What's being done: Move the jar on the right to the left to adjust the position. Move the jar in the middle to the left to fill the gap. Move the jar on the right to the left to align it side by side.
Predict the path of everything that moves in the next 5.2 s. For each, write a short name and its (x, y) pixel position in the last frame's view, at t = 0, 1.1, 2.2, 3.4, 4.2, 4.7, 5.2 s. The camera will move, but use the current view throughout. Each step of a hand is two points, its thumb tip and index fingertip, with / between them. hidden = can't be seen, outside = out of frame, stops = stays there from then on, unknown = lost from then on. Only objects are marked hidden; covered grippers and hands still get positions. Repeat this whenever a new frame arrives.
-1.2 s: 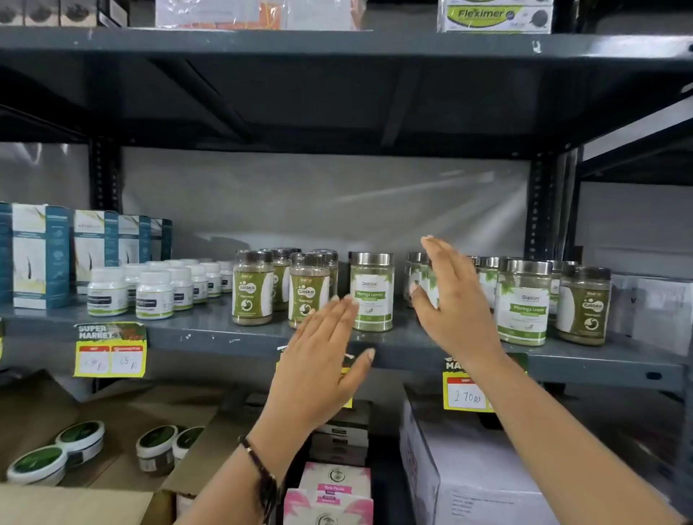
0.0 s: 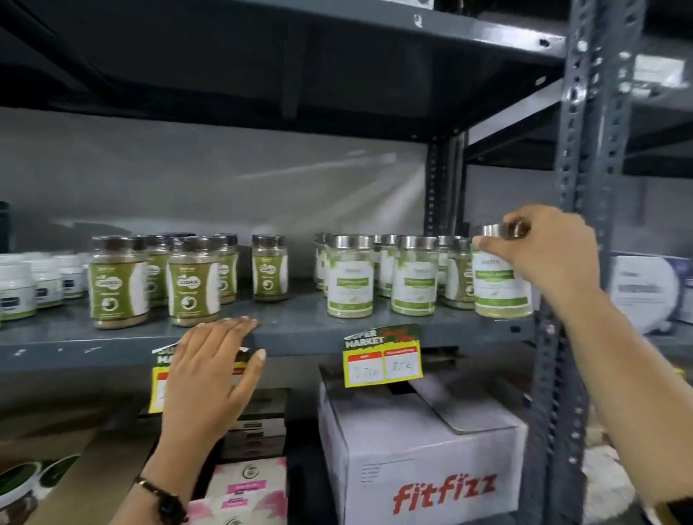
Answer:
white-label moringa jar with silver lid: (502, 272) (498, 280) (498, 280) (478, 274) stops
olive-green label jar with dark lid: (460, 274) (458, 274) (272, 277) stops
right hand: (472, 233)/(500, 226) (448, 257)/(465, 240) (247, 248)/(274, 235) (452, 293)/(500, 278) (458, 293)/(492, 286) (410, 290)/(450, 264) (402, 291)/(433, 289)

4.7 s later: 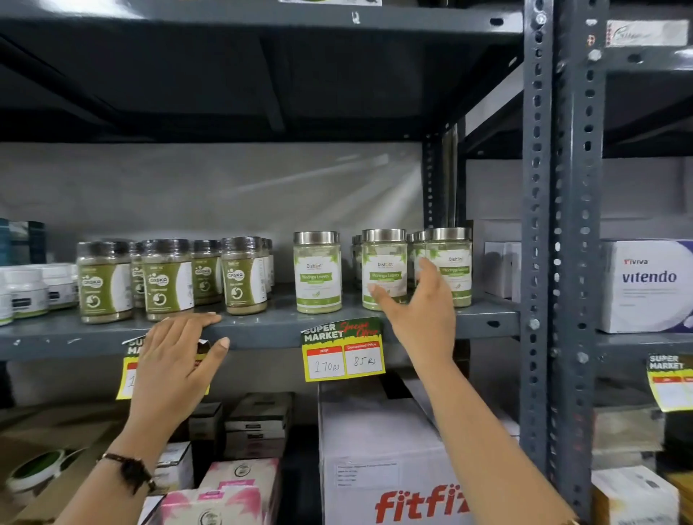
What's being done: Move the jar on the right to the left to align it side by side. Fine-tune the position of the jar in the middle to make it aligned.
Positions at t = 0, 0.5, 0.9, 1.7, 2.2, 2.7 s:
right hand: (372, 284)/(419, 257) (370, 286)/(405, 284) (370, 277)/(410, 261) (220, 293)/(251, 275) stops

